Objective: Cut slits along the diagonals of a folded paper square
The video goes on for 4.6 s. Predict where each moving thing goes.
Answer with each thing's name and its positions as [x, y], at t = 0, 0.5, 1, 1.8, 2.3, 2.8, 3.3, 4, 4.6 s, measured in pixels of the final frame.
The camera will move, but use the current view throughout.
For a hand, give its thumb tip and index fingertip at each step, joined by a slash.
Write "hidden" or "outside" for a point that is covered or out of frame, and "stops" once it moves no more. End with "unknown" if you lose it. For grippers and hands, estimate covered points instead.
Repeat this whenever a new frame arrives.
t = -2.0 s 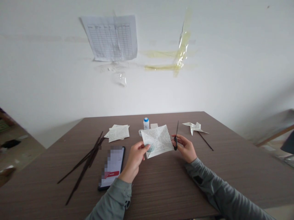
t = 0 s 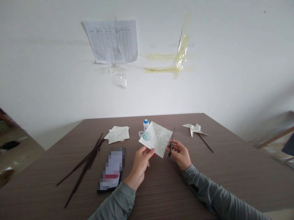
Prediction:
creased printed paper square with a teal patch: [156, 138] [156, 137] [152, 134] [144, 130] stops
black-handled scissors: [171, 144] [169, 146] [170, 147] [163, 156] [161, 159] [160, 163] stops
left hand: [157, 149]/[154, 148] [157, 150]/[154, 149] [154, 148]/[151, 148] [150, 142]/[143, 144] stops
right hand: [164, 148]/[167, 142] [160, 148]/[166, 144] [163, 147]/[165, 145] [158, 161]/[157, 157] unknown

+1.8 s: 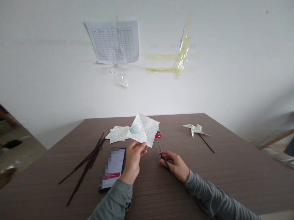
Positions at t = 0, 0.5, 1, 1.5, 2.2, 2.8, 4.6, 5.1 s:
black-handled scissors: [162, 155] [161, 159] [159, 162] stops

